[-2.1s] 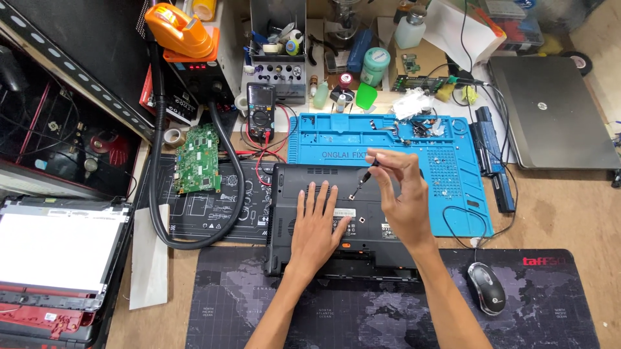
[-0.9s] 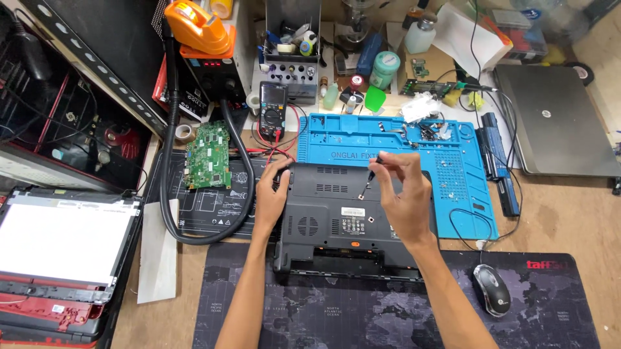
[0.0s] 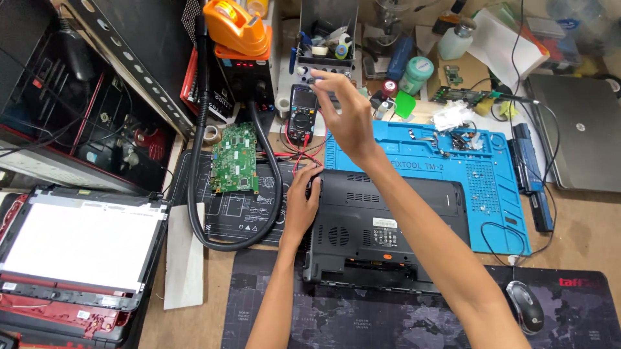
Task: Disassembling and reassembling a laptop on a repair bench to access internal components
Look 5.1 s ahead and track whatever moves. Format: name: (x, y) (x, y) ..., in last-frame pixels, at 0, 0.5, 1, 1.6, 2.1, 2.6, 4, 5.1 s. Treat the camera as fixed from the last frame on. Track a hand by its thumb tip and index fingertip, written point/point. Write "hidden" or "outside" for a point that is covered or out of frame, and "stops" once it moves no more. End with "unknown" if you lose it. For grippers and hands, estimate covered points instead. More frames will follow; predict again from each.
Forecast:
black laptop battery: (531, 177) (531, 177) (531, 177) (531, 177) (530, 169) (533, 182) (385, 277) (386, 282)
left hand: (318, 178)/(325, 166) (317, 177)/(325, 166) (320, 178)/(328, 168) (392, 218)/(398, 198) (398, 218)/(401, 196) (395, 218)/(398, 197) (350, 279)/(353, 250) (359, 295)/(358, 264)
right hand: (314, 88)/(315, 86) (305, 89)/(299, 87) (363, 207)/(367, 179) (421, 211)/(409, 198) (527, 206)/(546, 192) (531, 202)/(537, 197) (410, 294)/(409, 261) (409, 300)/(411, 268)

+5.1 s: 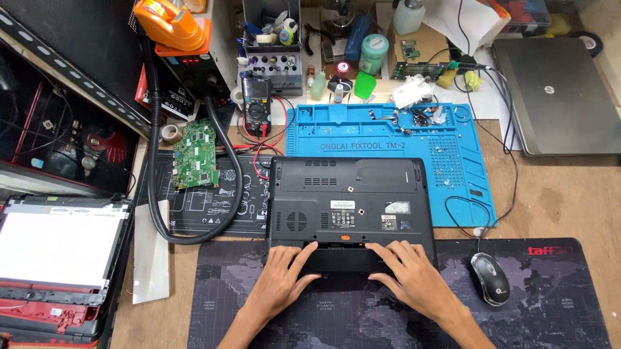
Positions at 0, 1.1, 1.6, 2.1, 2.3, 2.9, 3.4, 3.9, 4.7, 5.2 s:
black Acer laptop: (350, 213) (350, 213) (350, 213) (352, 212) (352, 212) (358, 185) (360, 156) (364, 122) (365, 115) (363, 114)
black laptop battery: (343, 260) (344, 257) (343, 256) (346, 256) (347, 254) (351, 206) (354, 148) (358, 108) (359, 79) (358, 76)
left hand: (318, 275)/(314, 244) (320, 277)/(312, 241) (320, 271)/(313, 238) (329, 269)/(329, 247) (330, 270)/(330, 247) (326, 219)/(327, 188) (337, 168)/(327, 136) (342, 138)/(328, 105) (348, 111)/(331, 78) (346, 110)/(331, 74)
right hand: (370, 277)/(369, 244) (368, 276)/(369, 242) (364, 276)/(369, 238) (363, 271)/(364, 246) (363, 271)/(364, 245) (361, 219)/(375, 193) (366, 167)/(378, 138) (362, 134)/(382, 108) (362, 106)/(388, 77) (360, 104)/(383, 72)

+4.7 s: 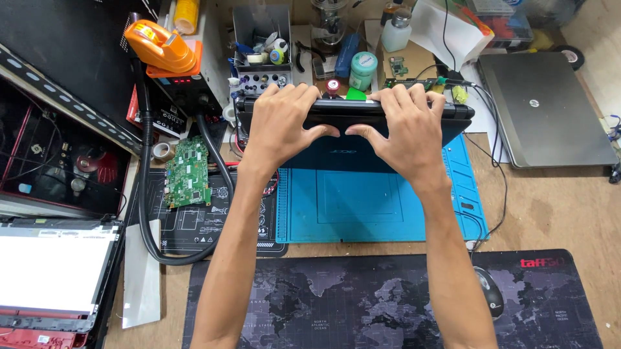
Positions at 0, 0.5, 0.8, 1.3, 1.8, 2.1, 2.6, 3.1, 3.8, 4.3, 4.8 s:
black Acer laptop: (353, 134) (352, 134) (351, 137) (353, 140) (350, 146) (347, 160) (420, 229) (483, 294) (616, 310) (606, 270) (591, 265)
black laptop battery: (344, 105) (342, 102) (346, 105) (353, 114) (352, 129) (348, 155) hidden hidden hidden hidden hidden
left hand: (335, 133)/(318, 101) (334, 131)/(318, 98) (336, 133)/(318, 100) (341, 140)/(317, 99) (285, 161)/(261, 135) (277, 169)/(262, 148) (327, 185)/(324, 159) (431, 204)/(429, 214) (466, 208)/(471, 213) stops
right hand: (349, 128)/(373, 100) (348, 126)/(368, 96) (371, 133)/(396, 99) (411, 157)/(434, 125) (416, 162)/(427, 139) (419, 180)/(427, 167) (502, 283)/(506, 254) outside outside outside outside

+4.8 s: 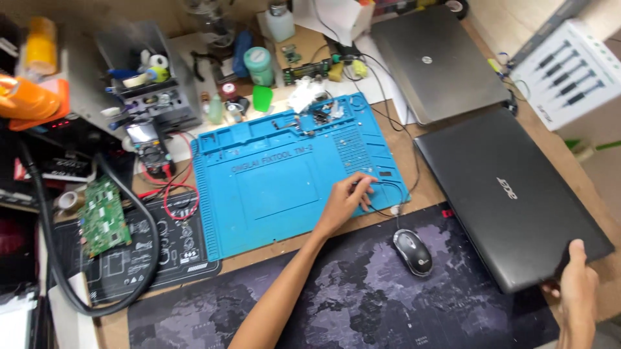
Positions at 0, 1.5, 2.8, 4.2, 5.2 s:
black Acer laptop: (512, 197) (446, 199) stops
left hand: (369, 179)/(378, 184) (203, 201)/(204, 192) (214, 206)/(208, 196) stops
right hand: (577, 242)/(551, 268) (319, 228)/(318, 219) (321, 225)/(321, 221) (396, 244)/(407, 232) (269, 203)/(267, 196)

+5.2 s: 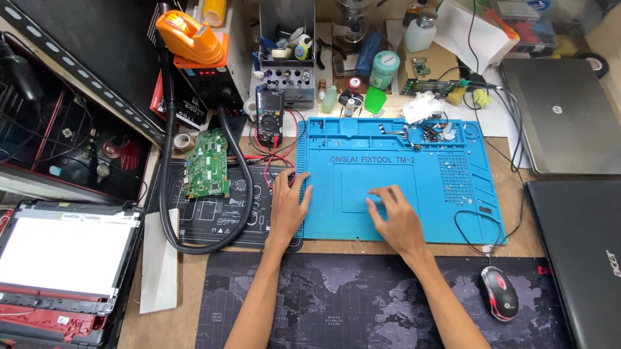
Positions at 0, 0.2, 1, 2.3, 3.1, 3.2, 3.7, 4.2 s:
green motherboard: (207, 166) (207, 166) (207, 166) (207, 166) (205, 160) (205, 160) (202, 175) (314, 170)
left hand: (310, 187)/(309, 176) (309, 187)/(308, 177) (310, 184)/(307, 175) (309, 183)/(306, 173) (230, 176)/(191, 172) (232, 179)/(190, 171) (225, 200)/(190, 191) (292, 193)/(322, 183)
right hand: (368, 202)/(368, 195) (361, 192)/(361, 185) (361, 110)/(365, 102) (395, 98)/(407, 83) (307, 196)/(308, 185) (307, 196)/(308, 185) (311, 195)/(311, 186) (337, 179)/(331, 179)

